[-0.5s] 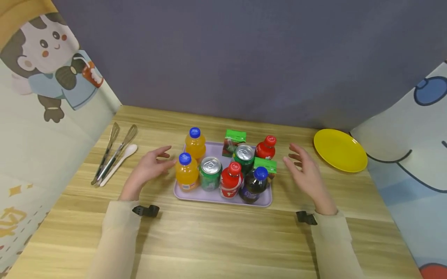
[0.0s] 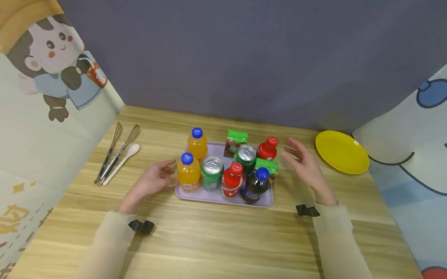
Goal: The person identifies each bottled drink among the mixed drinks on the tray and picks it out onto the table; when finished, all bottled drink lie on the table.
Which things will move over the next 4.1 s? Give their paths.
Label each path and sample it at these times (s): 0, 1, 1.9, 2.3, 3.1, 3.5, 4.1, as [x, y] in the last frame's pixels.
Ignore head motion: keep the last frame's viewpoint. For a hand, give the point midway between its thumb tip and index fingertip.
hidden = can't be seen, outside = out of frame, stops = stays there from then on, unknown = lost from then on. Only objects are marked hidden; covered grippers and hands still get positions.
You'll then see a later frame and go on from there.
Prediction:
red drink bottle: [267, 150] [267, 150] [268, 149] [267, 148] [282, 143] [288, 146] [287, 149]
left hand: [176, 172] [179, 183] stops
right hand: [289, 147] [276, 148] [268, 150] [267, 149] [287, 140] [292, 141] [291, 144]

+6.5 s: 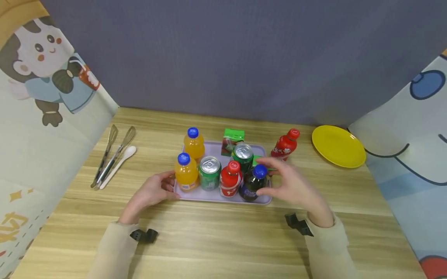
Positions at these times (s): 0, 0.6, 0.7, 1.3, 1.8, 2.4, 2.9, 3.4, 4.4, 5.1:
dark drink bottle with blue cap: [254, 182] [254, 182] [254, 182] [254, 182] [254, 183] [262, 182] [277, 179] [296, 173] [311, 157] [308, 153]
right hand: [259, 178] [258, 179] [257, 180] [255, 181] [256, 182] [265, 181] [282, 178] [302, 172] [316, 153] [314, 149]

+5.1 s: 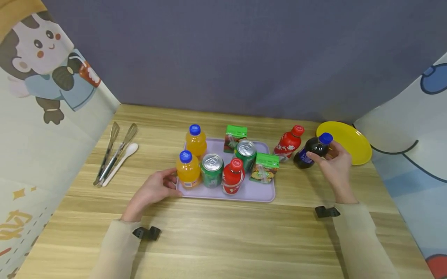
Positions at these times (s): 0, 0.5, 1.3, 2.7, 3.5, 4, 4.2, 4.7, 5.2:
right hand: [319, 145] [318, 143] [331, 144] [255, 167] [235, 176] [233, 176] [233, 176] [234, 178] [242, 175]

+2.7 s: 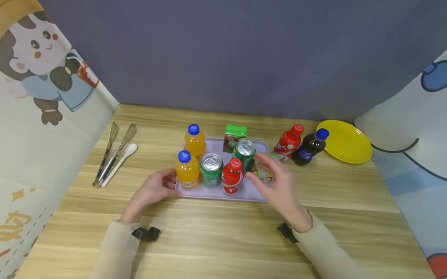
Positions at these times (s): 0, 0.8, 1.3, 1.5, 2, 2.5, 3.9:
red drink bottle: [232, 176] [232, 176] [233, 176] [233, 176] [234, 176] [241, 174] [297, 162]
right hand: [254, 167] [234, 176] [232, 176] [232, 176] [233, 177] [241, 175] [301, 161]

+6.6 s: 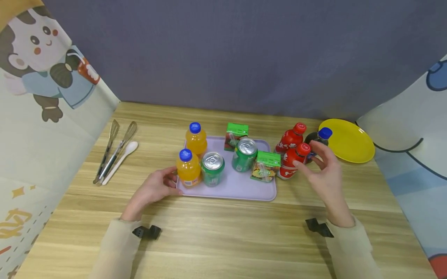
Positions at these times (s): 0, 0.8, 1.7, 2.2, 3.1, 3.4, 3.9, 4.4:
right hand: [307, 152] [273, 154] [211, 163] [193, 164] [183, 166] [183, 165] [179, 161] [188, 157]

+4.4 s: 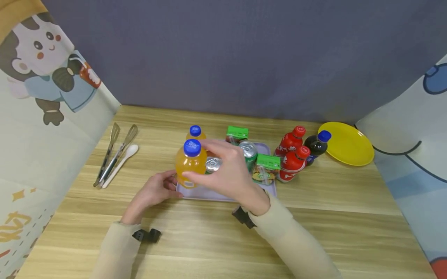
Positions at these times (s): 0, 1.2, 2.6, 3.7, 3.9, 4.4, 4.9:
orange drink bottle with blue cap: [191, 164] [261, 170] [310, 185] [315, 174] stops
right hand: [188, 160] [265, 168] [321, 182] [325, 170] [325, 169] [326, 169] [339, 159]

